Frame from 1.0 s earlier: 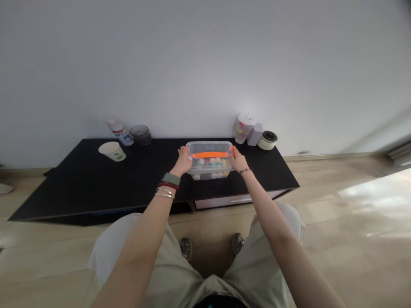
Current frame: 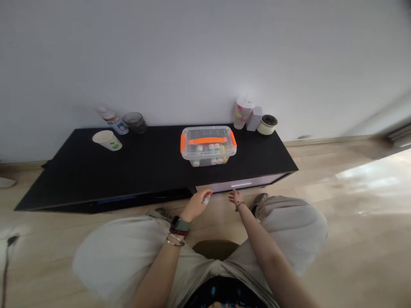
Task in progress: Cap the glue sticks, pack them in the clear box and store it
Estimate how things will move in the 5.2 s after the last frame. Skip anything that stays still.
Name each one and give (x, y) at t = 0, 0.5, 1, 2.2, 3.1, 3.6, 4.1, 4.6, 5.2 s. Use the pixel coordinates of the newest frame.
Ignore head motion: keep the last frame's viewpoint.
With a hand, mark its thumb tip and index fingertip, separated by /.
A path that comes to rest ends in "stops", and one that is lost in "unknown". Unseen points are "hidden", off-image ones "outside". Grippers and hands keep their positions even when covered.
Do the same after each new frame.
clear plastic box with orange latches: (209, 151) (209, 151) (209, 151) (250, 188) hidden hidden (224, 204) (222, 190) hidden
clear lid with orange handle: (208, 141) (208, 141) (208, 141) (247, 176) hidden hidden (223, 199) (222, 186) hidden
white drawer: (239, 184) (238, 184) (242, 192) (246, 217) (248, 223) (249, 224) (247, 214) (243, 196) (243, 184)
left hand: (208, 196)/(214, 194) (215, 193)/(219, 189) (218, 204)/(222, 200) (222, 227)/(226, 222) (222, 235)/(224, 230) (217, 239)/(219, 234) (216, 225)/(216, 218) (214, 201)/(215, 199) (210, 195)/(213, 188)

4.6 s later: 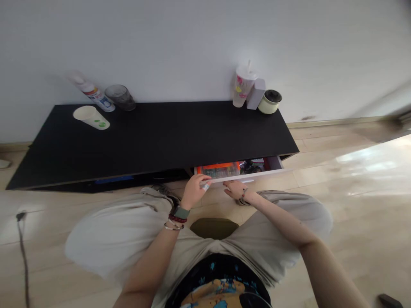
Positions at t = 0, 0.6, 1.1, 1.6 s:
white drawer: (240, 177) (240, 165) stops
left hand: (210, 182)/(211, 180) (207, 176)/(211, 170) (209, 182)/(212, 178) (201, 173)/(207, 168)
right hand: (225, 191)/(223, 186) (222, 175)/(221, 168) (222, 180)/(219, 174) (212, 189)/(209, 188)

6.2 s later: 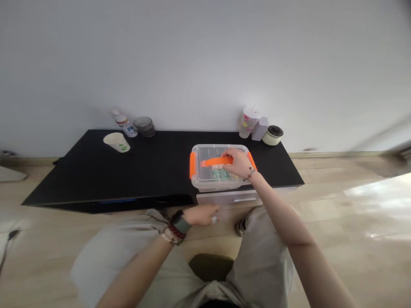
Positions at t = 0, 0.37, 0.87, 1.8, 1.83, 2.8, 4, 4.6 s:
clear plastic box with orange latches: (222, 174) (207, 158) (206, 158) (205, 158) (205, 158) (207, 156) (205, 154) (176, 148)
clear lid with orange handle: (220, 162) (206, 149) (205, 149) (204, 149) (204, 149) (249, 149) (255, 160) (255, 160)
green and white glue stick: hidden hidden hidden hidden hidden (201, 158) (201, 158) (214, 163)
white glue cap: hidden hidden hidden hidden hidden (199, 152) (199, 152) (221, 151)
left hand: (220, 220)/(225, 212) (175, 139)/(178, 136) (181, 150)/(180, 146) (181, 148)/(183, 152) (182, 148)/(184, 152) (180, 151)/(180, 151) (203, 170)/(204, 168) (191, 156)/(191, 149)
right hand: (226, 165)/(222, 161) (210, 151)/(206, 147) (225, 142)/(228, 141) (209, 152)/(212, 148) (209, 152)/(212, 148) (249, 147)/(256, 153) (204, 155)/(207, 150) (214, 156)/(219, 153)

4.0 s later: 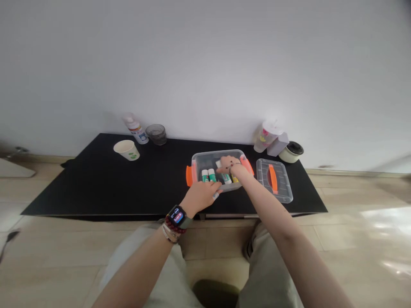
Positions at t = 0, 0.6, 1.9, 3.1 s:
clear plastic box with orange latches: (220, 171) (190, 163) stops
green and white glue stick: (212, 176) (232, 182) (219, 203) hidden
green and white glue stick: (226, 176) (226, 176) (226, 176) (197, 164)
white glue cap: (211, 171) (241, 171) (262, 162) (251, 172)
white glue cap: (199, 158) (199, 158) (199, 158) (190, 160)
left hand: (219, 191)/(219, 187) (207, 174)/(206, 165) (226, 191)/(225, 206) (216, 186)/(221, 181)
right hand: (218, 171)/(221, 165) (232, 176)/(237, 172) (260, 162)/(259, 168) (194, 166)/(194, 159)

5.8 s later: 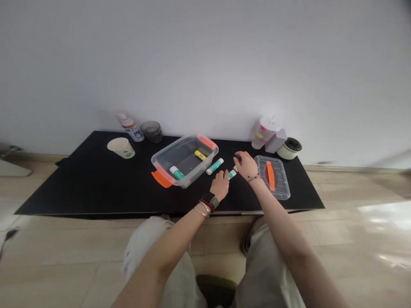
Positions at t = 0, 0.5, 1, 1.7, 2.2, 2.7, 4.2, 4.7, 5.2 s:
green and white glue stick: (232, 174) (229, 174) (229, 174) (229, 174) (229, 174) (232, 173) hidden (245, 172) (245, 172)
green and white glue stick: (177, 174) (177, 174) (192, 186) (226, 215) (211, 191) (217, 177) (237, 176) stops
yellow glue stick: (200, 156) (200, 156) (200, 156) (200, 156) (200, 156) (200, 156) (207, 151) (223, 197) (218, 198)
white glue cap: (173, 169) (173, 169) (191, 178) (239, 202) (251, 181) (249, 166) stops
yellow glue cap: (196, 153) (196, 153) (196, 153) (196, 153) (196, 153) (196, 153) (210, 141) hidden hidden

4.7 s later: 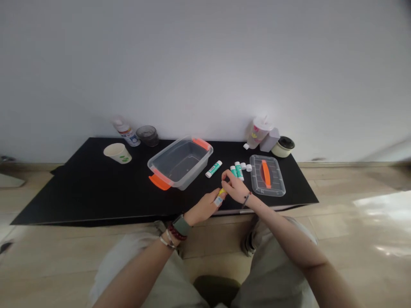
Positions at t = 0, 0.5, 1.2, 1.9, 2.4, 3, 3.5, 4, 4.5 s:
yellow glue stick: (220, 197) (216, 198) (220, 175) (217, 178) stops
left hand: (227, 194)/(224, 201) (219, 193)/(219, 201) (219, 179)/(218, 172) (212, 215)/(208, 219) (184, 160)/(191, 181) (193, 161)/(198, 179) (192, 160)/(197, 178) (219, 178)/(210, 188) (220, 196)/(216, 201)

